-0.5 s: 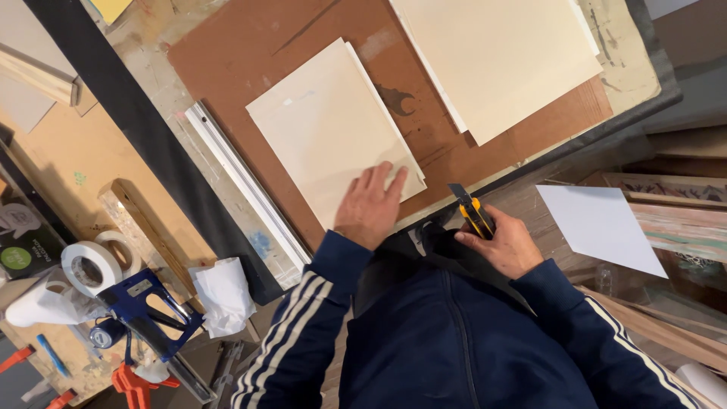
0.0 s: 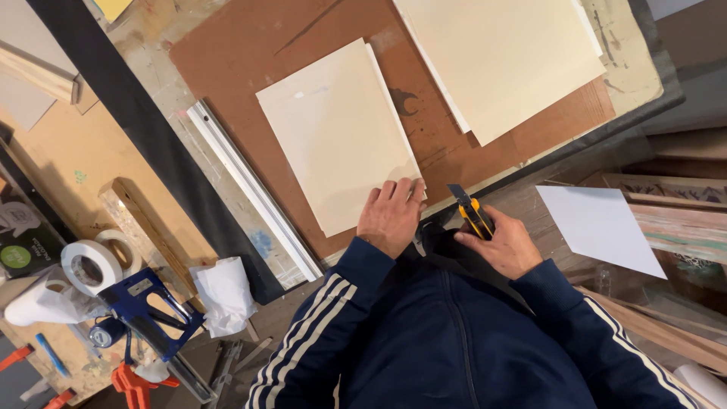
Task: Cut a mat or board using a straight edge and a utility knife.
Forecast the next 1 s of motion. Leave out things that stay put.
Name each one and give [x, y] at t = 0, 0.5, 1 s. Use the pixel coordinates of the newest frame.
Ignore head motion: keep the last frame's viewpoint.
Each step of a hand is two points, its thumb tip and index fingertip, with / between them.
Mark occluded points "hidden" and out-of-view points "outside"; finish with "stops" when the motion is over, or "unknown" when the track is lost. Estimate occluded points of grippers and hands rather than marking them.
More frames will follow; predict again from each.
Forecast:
yellow and black utility knife: [471, 212] [464, 195] [445, 150]
left hand: [421, 208]/[420, 181] [375, 211]/[362, 182] [327, 218]/[306, 207]
right hand: [457, 237]/[474, 227] [447, 219]/[449, 207] [427, 175]/[432, 166]

